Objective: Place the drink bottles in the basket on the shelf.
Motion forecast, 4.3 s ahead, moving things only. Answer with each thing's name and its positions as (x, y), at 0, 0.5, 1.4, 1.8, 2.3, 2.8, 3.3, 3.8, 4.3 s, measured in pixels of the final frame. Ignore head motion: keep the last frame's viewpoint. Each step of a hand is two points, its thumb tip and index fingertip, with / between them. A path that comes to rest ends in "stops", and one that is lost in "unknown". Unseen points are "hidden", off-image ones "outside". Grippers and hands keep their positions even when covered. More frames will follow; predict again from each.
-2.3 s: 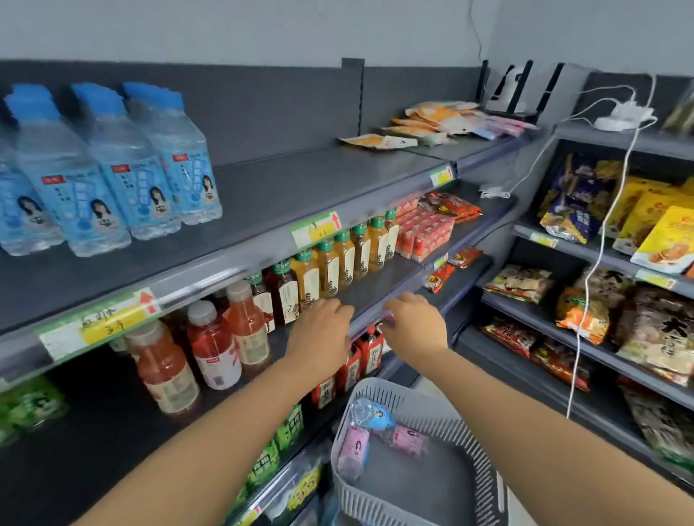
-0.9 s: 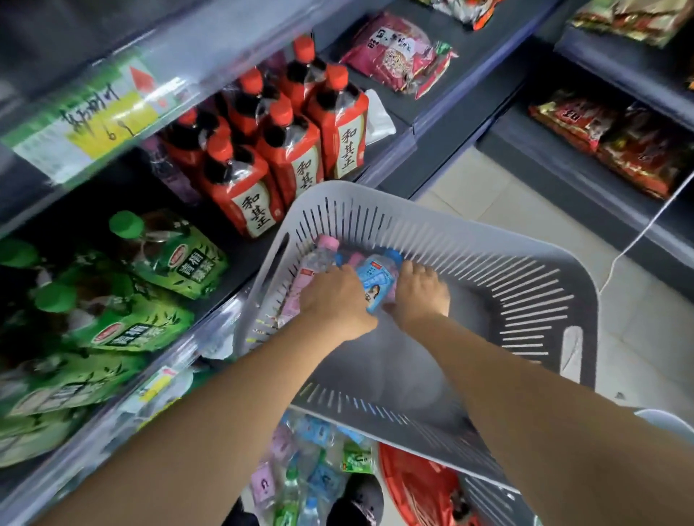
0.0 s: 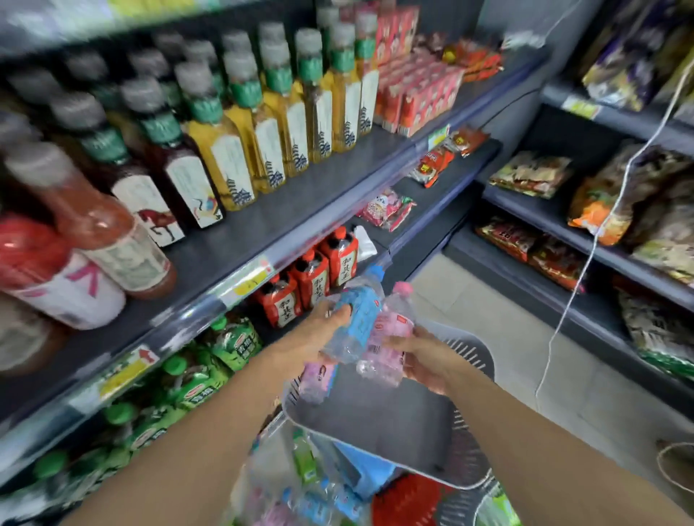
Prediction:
blue-label water bottle: (356, 316) (242, 204) hidden hidden hidden hidden hidden hidden hidden
pink-label water bottle: (388, 335) (312, 227) hidden hidden hidden hidden hidden hidden hidden
left hand: (350, 306)/(345, 305) (264, 264)/(254, 197) unknown
right hand: (375, 352)/(379, 332) (327, 218)/(331, 186) unknown

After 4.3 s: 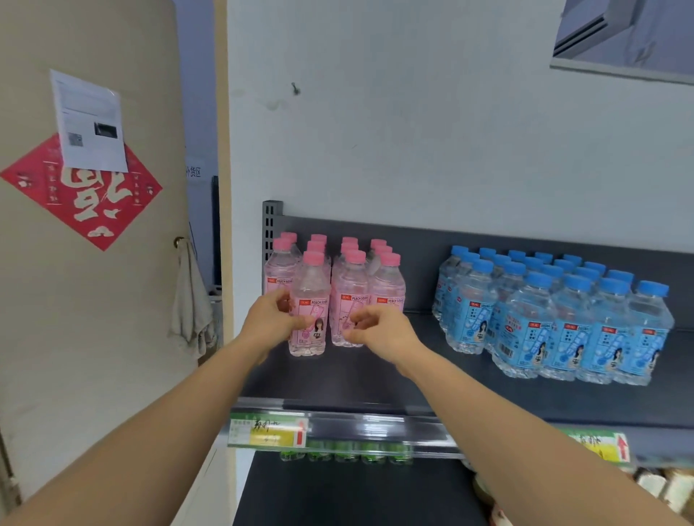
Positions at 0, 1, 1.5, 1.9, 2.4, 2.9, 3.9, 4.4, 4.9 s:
left hand: (315, 322)/(307, 300) (320, 309)/(311, 283) (398, 293)/(402, 262) (554, 368)/(558, 334) outside outside outside outside outside
right hand: (341, 334)/(349, 319) (371, 352)/(376, 335) (446, 355)/(447, 339) (620, 412)/(615, 392) outside outside outside outside outside

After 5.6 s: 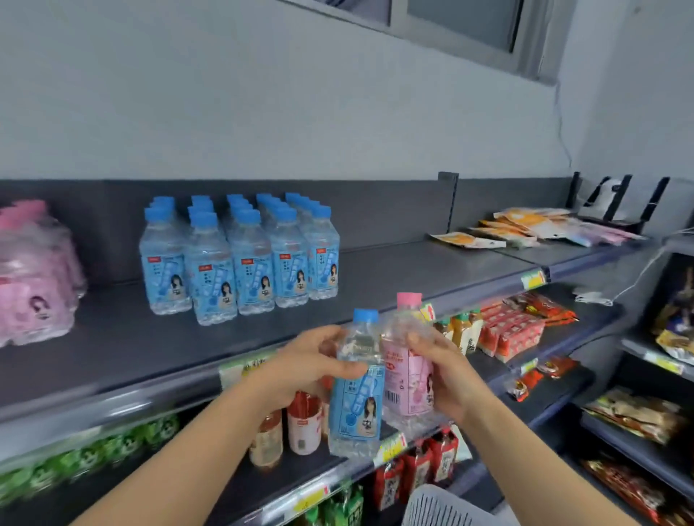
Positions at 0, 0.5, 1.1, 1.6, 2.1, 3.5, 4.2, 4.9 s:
pink-label water bottle: (408, 361) (310, 289) (234, 273) (221, 285) (135, 285) outside outside outside
blue-label water bottle: (358, 385) (254, 303) (150, 274) (168, 278) hidden (180, 266) stops
left hand: (363, 372)/(359, 338) (260, 290)/(241, 263) (149, 269)/(129, 247) (161, 270)/(150, 240) (95, 285)/(101, 249) outside outside (6, 410)/outside
right hand: (402, 345)/(391, 331) (295, 271)/(301, 264) (211, 254)/(243, 238) (197, 268)/(231, 248) (94, 268)/(126, 230) outside outside (150, 399)/(166, 365)

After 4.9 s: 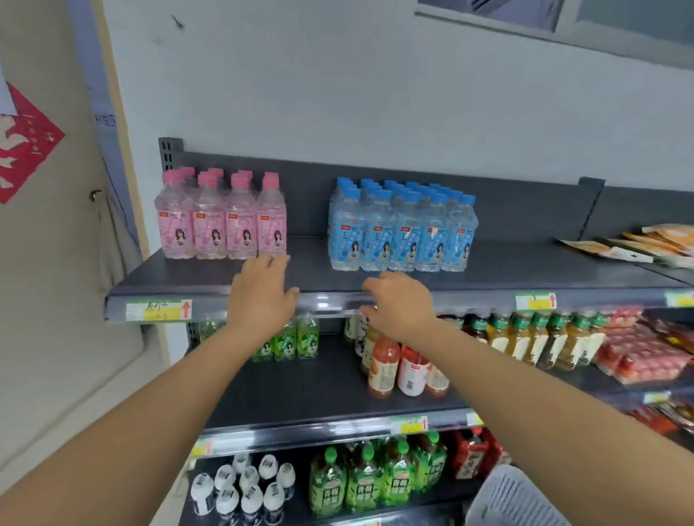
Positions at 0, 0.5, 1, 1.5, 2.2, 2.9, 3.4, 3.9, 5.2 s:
green-label water bottle: hidden hidden outside outside outside outside outside (403, 443) (312, 352)
green-label water bottle: hidden hidden outside outside outside outside outside (446, 459) (340, 367)
left hand: (296, 285)/(285, 255) (444, 409)/(441, 377) outside outside outside outside outside (418, 446)/(417, 407) (318, 352)/(307, 325)
right hand: (359, 302)/(365, 286) (529, 443)/(531, 418) outside outside outside outside outside (434, 444)/(444, 410) (334, 365)/(343, 344)

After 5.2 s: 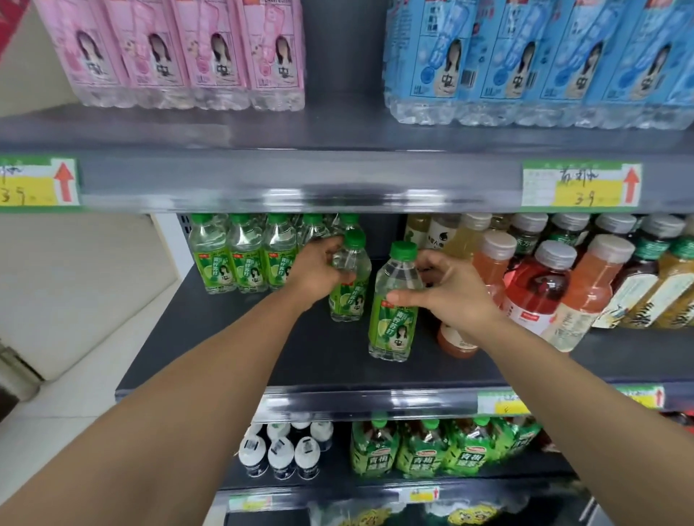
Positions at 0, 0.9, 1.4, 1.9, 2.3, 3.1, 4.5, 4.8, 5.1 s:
green-label water bottle: (349, 278) (352, 268) stops
green-label water bottle: (395, 304) (345, 296) (314, 278) (309, 271) stops
left hand: (357, 278)/(341, 238) (310, 298)/(326, 273) (322, 303)/(309, 279) (322, 288)/(303, 273) (323, 304)/(300, 275) (423, 420)/(417, 360) unknown
right hand: (384, 300)/(399, 266) (333, 297)/(347, 251) (301, 281)/(314, 223) (317, 279)/(327, 264) (323, 295)/(332, 279) (504, 435)/(498, 386) unknown

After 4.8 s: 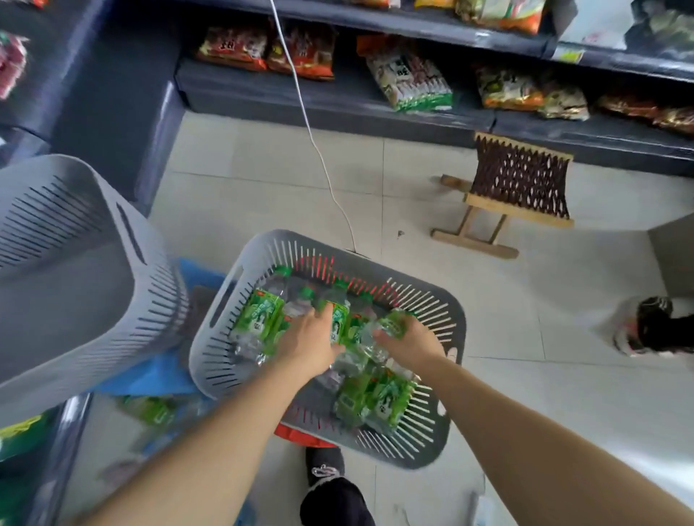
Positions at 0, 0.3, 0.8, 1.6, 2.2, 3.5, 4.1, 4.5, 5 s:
green-label water bottle: (335, 318) (337, 319) (274, 327) hidden hidden hidden hidden hidden hidden
green-label water bottle: (384, 334) (380, 337) (329, 333) hidden hidden hidden hidden hidden hidden
left hand: (344, 345)/(330, 302) (338, 347)/(328, 295) (285, 376)/(286, 327) unknown
right hand: (369, 332)/(396, 320) (363, 311)/(396, 323) (299, 316)/(304, 331) unknown

